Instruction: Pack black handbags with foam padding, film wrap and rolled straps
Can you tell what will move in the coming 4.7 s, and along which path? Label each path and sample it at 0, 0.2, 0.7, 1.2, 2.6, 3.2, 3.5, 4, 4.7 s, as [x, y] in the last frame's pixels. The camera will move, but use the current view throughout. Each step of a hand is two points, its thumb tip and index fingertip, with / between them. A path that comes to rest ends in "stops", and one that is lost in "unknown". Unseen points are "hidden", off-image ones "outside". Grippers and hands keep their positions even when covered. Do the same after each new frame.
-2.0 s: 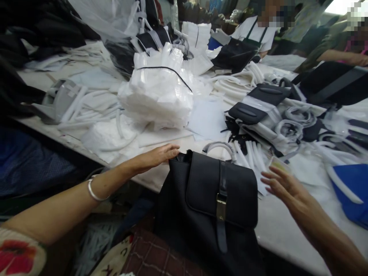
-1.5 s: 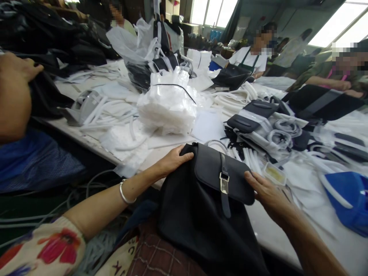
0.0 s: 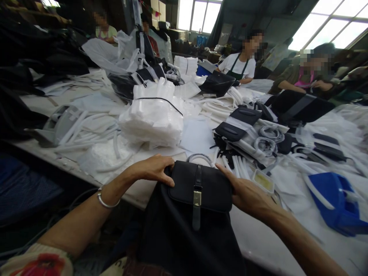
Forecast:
black flap backpack with gold clasp: [193, 219] [193, 218] [199, 213] [200, 206] [188, 188] [186, 188] [190, 191] [184, 192] [193, 190]
left hand: [173, 186]/[171, 173] [172, 186]/[174, 172] [175, 180]/[180, 169] [192, 157]/[190, 156] [181, 168]/[175, 161] [192, 183]/[182, 175] [180, 173]/[178, 173] [176, 173]/[178, 175] [184, 166]/[185, 168]
right hand: [229, 193]/[218, 164] [227, 196]/[213, 167] [222, 161]/[220, 156] [227, 166]/[225, 160] [199, 158]/[194, 155] [200, 165]/[197, 161] [205, 163]/[201, 162] [178, 184]/[178, 170] [181, 170]/[189, 167]

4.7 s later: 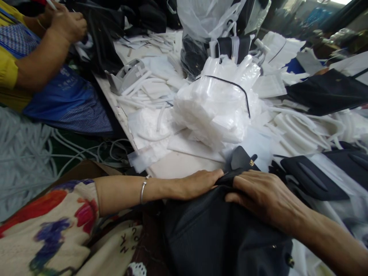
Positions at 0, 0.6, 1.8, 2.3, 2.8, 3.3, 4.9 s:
black flap backpack with gold clasp: [227, 230] [232, 220] [230, 235] [231, 235] [235, 227] [237, 229] [235, 212]
left hand: [225, 186]/[222, 186] [194, 197]/[199, 183] [209, 234]/[223, 203] [209, 243]/[233, 209] [209, 237]/[235, 212] [309, 255]/[302, 253] [286, 198]/[296, 198]
right hand: [224, 196]/[234, 195] [202, 177]/[214, 177] [251, 185]/[261, 203] [255, 190]/[263, 209] [231, 233]/[229, 209] [223, 248]/[214, 217] [298, 238]/[265, 227]

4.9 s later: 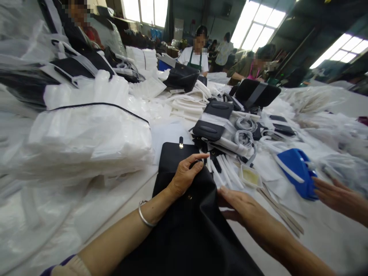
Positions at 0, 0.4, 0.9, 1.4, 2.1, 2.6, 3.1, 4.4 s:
black flap backpack with gold clasp: [187, 219] [183, 192] [185, 190] [189, 227] [193, 235] [200, 238] [201, 240] [193, 229]
left hand: [205, 165]/[209, 157] [203, 166]/[209, 158] [200, 165]/[207, 165] [207, 172]/[209, 172] [207, 172]/[209, 171] [227, 194]/[223, 188] [218, 186]/[221, 181] [175, 216]/[175, 176]
right hand: [221, 191]/[209, 201] [205, 201]/[215, 214] unknown

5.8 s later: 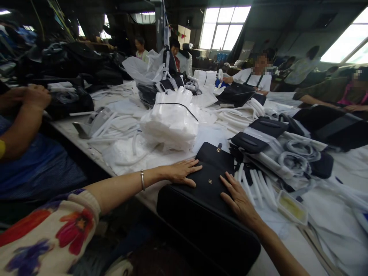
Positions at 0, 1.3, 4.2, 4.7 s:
black flap backpack with gold clasp: [208, 203] [206, 194] [206, 221] [208, 223]
left hand: [195, 189]/[202, 167] [211, 200]/[221, 188] [218, 229]/[213, 204] [223, 228]/[220, 210]
right hand: [222, 193]/[220, 178] [216, 151]/[220, 146] [192, 234]/[191, 218] unknown

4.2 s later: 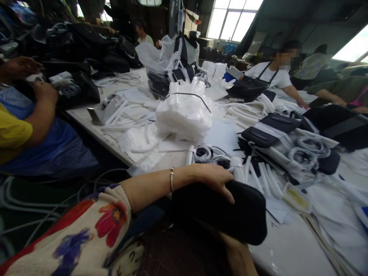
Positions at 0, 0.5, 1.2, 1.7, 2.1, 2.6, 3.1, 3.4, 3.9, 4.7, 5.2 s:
black flap backpack with gold clasp: [221, 203] [221, 205] [209, 198] [208, 188] [211, 189] [215, 191] [219, 198] [219, 196] stops
left hand: [235, 209]/[227, 189] [236, 210]/[231, 195] [200, 181]/[191, 177] [195, 159]/[189, 162] [201, 154]/[196, 147] [216, 164]/[216, 157] [215, 178]/[212, 177] [220, 180]/[220, 178] [221, 182]/[218, 179] [225, 180]/[216, 176] [229, 168]/[231, 156]

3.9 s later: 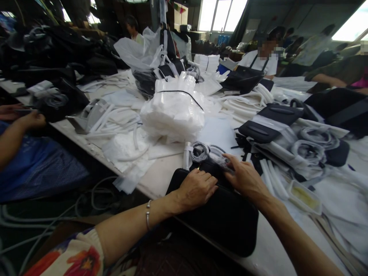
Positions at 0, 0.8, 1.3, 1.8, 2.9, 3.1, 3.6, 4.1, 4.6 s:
black flap backpack with gold clasp: [214, 203] [214, 202] [214, 202] [214, 202] [213, 202] [213, 201] [211, 201] [211, 196] [213, 201]
left hand: [217, 188]/[214, 184] [221, 185]/[212, 180] [225, 172]/[227, 158] [222, 174]/[227, 169] [221, 177]/[222, 167] [219, 175]/[229, 167] [218, 175]/[229, 170] [223, 176]/[218, 169] [221, 179]/[218, 176]
right hand: [228, 171]/[221, 156] [233, 174]/[222, 161] [228, 169]/[226, 171] [236, 167]/[217, 159] [233, 165]/[226, 166] [229, 161]/[228, 162] [234, 167]/[230, 166] [230, 162]/[227, 161] [222, 201]/[218, 196]

